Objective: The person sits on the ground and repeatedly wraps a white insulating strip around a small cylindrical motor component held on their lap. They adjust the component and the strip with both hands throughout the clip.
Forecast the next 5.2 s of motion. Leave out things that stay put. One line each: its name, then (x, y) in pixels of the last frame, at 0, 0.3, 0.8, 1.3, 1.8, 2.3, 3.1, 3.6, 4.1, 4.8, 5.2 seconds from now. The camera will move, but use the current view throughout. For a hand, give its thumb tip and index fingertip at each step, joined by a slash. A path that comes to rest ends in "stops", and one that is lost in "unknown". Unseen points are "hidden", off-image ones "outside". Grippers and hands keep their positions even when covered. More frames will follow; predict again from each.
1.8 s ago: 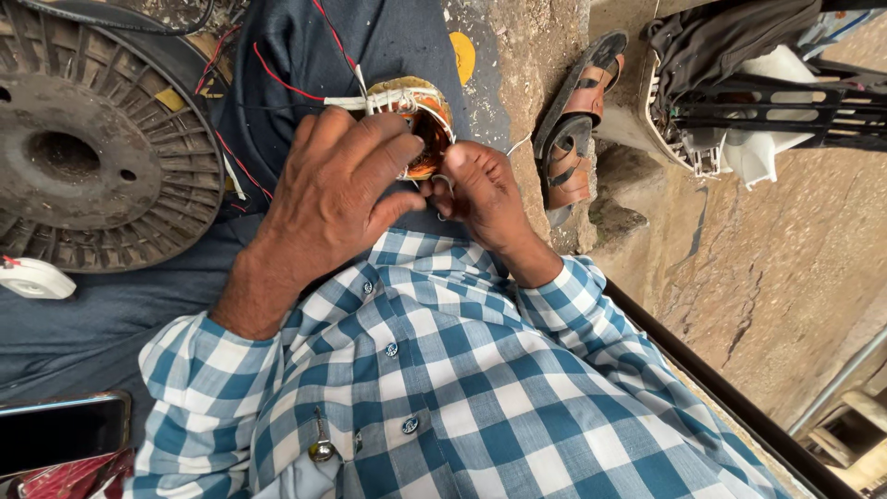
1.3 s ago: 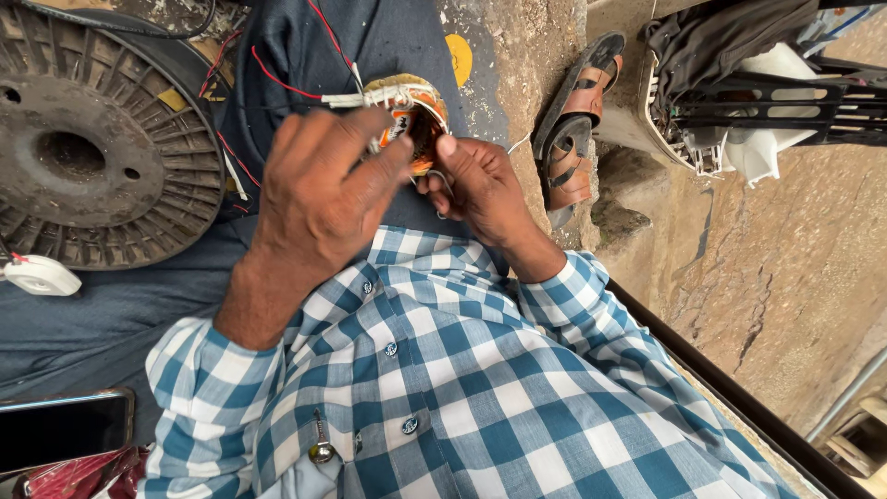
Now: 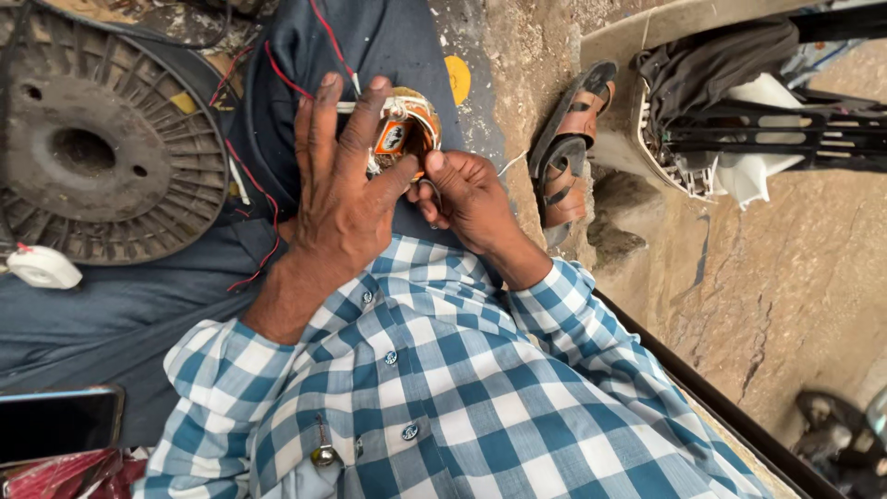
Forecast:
copper-wound motor stator with red leads: (402, 132) (399, 139) (399, 139) (399, 139) (399, 139) (399, 139) (397, 151) stops
white binding string: (510, 164) (426, 192) (375, 222) (348, 236) (417, 237) (313, 210) (273, 148) (259, 106) (262, 113) (314, 151) (260, 123)
left hand: (405, 173)/(418, 160) (339, 194)/(336, 165) (388, 309)/(400, 265) (434, 299)/(434, 264) (394, 256)/(392, 230) (433, 259)/(441, 213) (339, 170)/(347, 149) (335, 141)/(356, 114) (349, 156)/(362, 122) (360, 164)/(372, 139) (352, 161)/(364, 133)
right hand: (433, 147)/(417, 182) (450, 185)/(442, 189) (457, 314)/(460, 312) (458, 305)/(474, 295) (450, 241)/(454, 242) (431, 238)/(434, 231) (429, 201)/(423, 213) (432, 193)/(427, 203) stops

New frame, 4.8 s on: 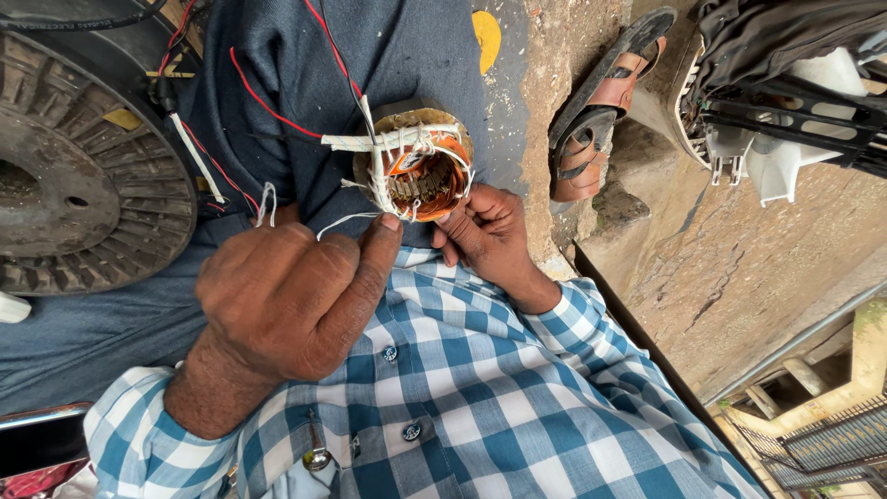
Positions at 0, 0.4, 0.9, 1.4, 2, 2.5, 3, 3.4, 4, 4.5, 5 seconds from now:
copper-wound motor stator with red leads: (414, 164) (413, 162) (414, 162) (413, 167) (413, 167) (420, 176) (421, 181) (421, 191) (430, 181) (429, 190) (415, 195)
white binding string: (326, 229) (261, 205) (339, 224) (379, 257) (406, 291) (494, 189) (457, 228) (476, 287) (474, 261) hidden hidden
left hand: (378, 241)/(394, 217) (369, 240)/(386, 215) (392, 236)/(398, 222) (400, 264)/(396, 213) (406, 350)/(420, 323) (409, 287)/(438, 262) (417, 286)/(430, 264) (411, 277)/(423, 258) (416, 256)/(424, 245) (391, 267)/(373, 262) (398, 203)/(377, 168)
right hand: (443, 211)/(438, 218) (444, 210)/(439, 219) (444, 212)/(438, 218) (459, 228)/(456, 233) (452, 237)/(472, 212) (547, 217)/(555, 206) (455, 235)/(470, 209) (537, 301)/(533, 303) (456, 232)/(466, 237) (450, 215)/(471, 151) (446, 206)/(442, 147)

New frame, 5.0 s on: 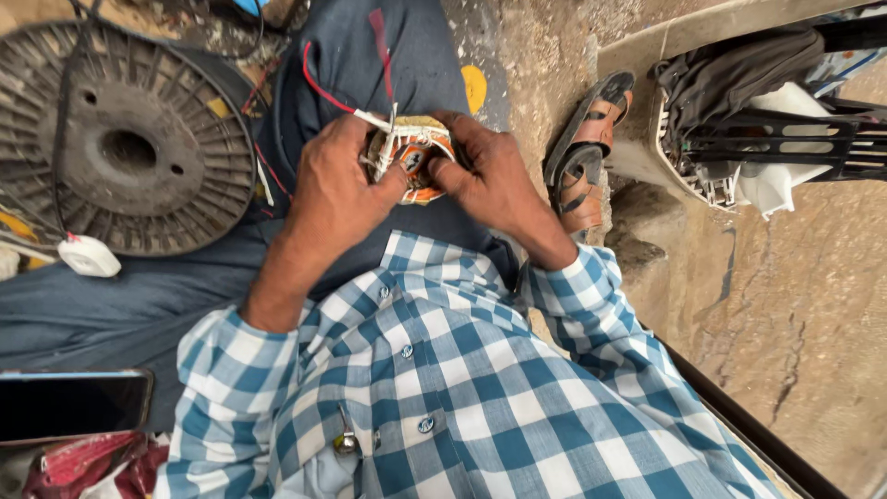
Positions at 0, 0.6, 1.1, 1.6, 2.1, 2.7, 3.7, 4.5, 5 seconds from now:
copper-wound motor stator with red leads: (413, 158) (408, 162) (408, 163) (416, 153) (417, 136) (400, 132) (397, 144) stops
white binding string: hidden hidden hidden hidden hidden hidden (404, 219) (338, 245) (372, 200)
left hand: (398, 162)/(380, 133) (396, 159)/(367, 113) (401, 158)/(374, 89) (413, 129)/(417, 93) (417, 184)/(417, 134) (404, 177)/(399, 136) (408, 263)/(410, 239) (332, 270)/(307, 224) (383, 237)/(381, 226)
right hand: (438, 161)/(433, 119) (421, 167)/(422, 123) (423, 160)/(419, 114) (419, 151)/(420, 110) (419, 125)/(427, 103) (406, 116)/(417, 81) (458, 266)/(459, 262) (444, 242)/(446, 230) (415, 216)/(414, 209)

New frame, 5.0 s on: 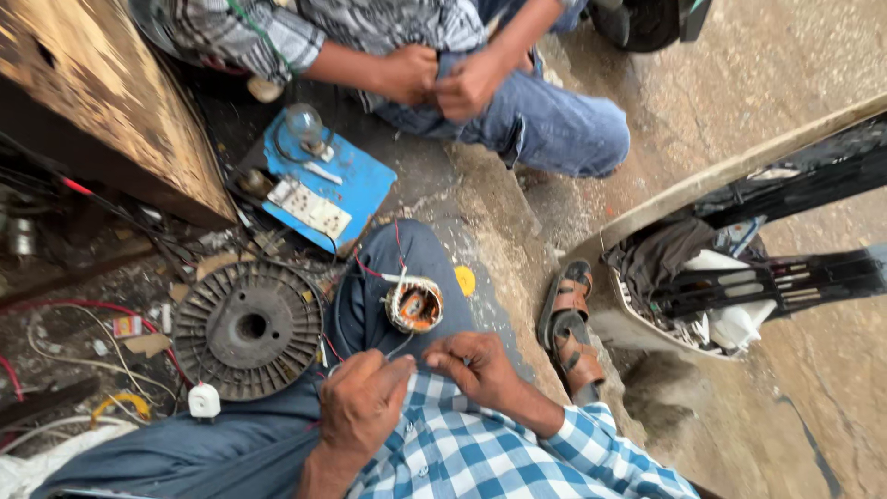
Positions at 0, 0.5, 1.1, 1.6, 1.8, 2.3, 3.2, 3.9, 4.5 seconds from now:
white binding string: (399, 348) (398, 344) (383, 304) (335, 288) (336, 287) (337, 291) (346, 293) (463, 360) (439, 344)
left hand: (408, 373)/(406, 362) (388, 371)/(386, 357) (375, 318)/(371, 299) (387, 313)/(387, 288) (385, 312)/(383, 289) (391, 316)/(389, 296) (405, 311)/(409, 290) (407, 389)/(401, 346) (407, 372)/(400, 330)
right hand: (431, 360)/(431, 358) (448, 365)/(449, 343) (433, 366)/(434, 363) (435, 356)/(440, 360) (436, 356)/(444, 362) (436, 357)/(441, 361) (443, 353)/(444, 362) (498, 367)/(509, 378) (452, 357)/(455, 346)

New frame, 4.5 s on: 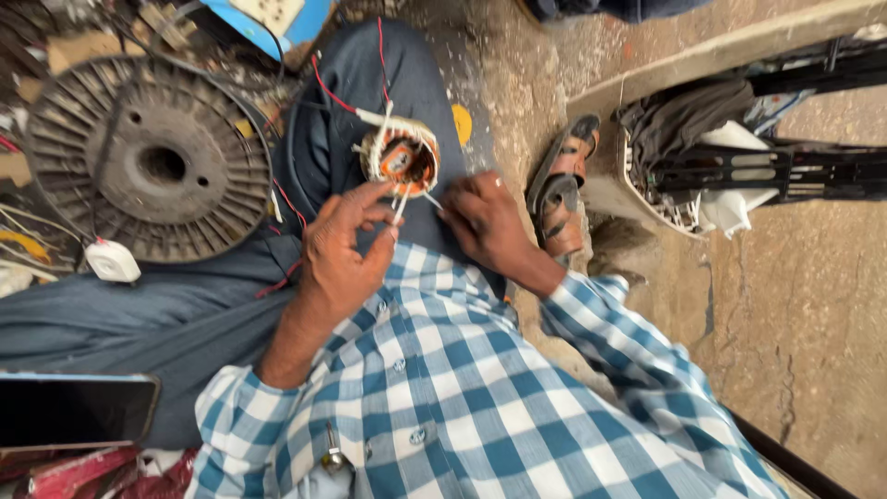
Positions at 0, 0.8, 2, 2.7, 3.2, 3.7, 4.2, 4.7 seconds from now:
white binding string: (430, 200) (430, 200) (424, 190) (427, 190) (429, 194) (418, 224) (356, 203) (339, 203)
left hand: (390, 230)/(385, 181) (396, 194)/(400, 166) (400, 341)/(410, 293) (408, 338)/(420, 286) (413, 329)/(428, 272) (407, 299)/(430, 253) (372, 263)/(376, 245) (413, 280)/(414, 239)
right hand: (441, 214)/(445, 201) (448, 220)/(445, 224) (437, 150)/(431, 175) (435, 151)/(434, 172) (420, 253)/(434, 250) (463, 326)/(469, 315) (471, 255)/(468, 249) (447, 261)/(449, 253)

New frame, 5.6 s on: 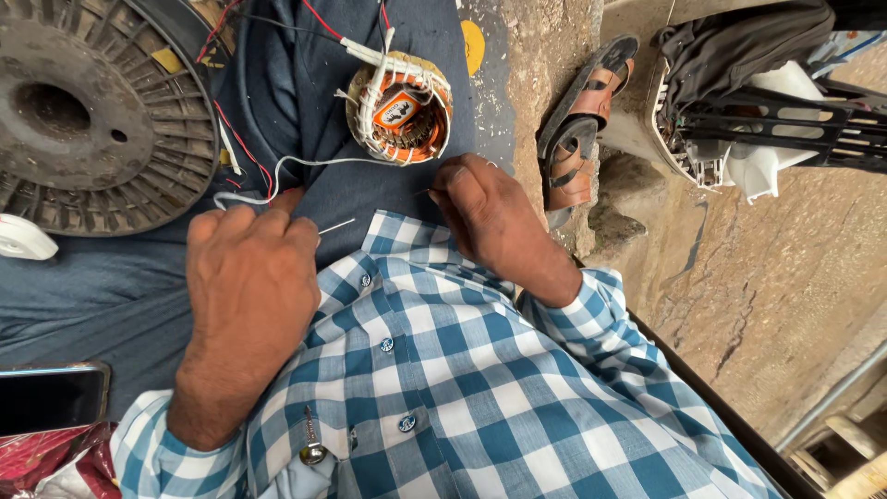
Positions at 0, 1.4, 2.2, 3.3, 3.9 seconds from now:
white binding string: (284, 164) (273, 114) (282, 160) (283, 155) (269, 147)
thin copper wire needle: (431, 191) (417, 172) (445, 217) (435, 206) (421, 196)
left hand: (303, 230)/(302, 222) (387, 175)/(375, 157) (350, 222)/(349, 213) (346, 198)/(343, 202) (390, 206)/(401, 181)
right hand: (435, 200)/(442, 188) (440, 179)/(444, 187) (453, 214)/(460, 205) (461, 206)/(468, 196) (441, 198)/(439, 198)

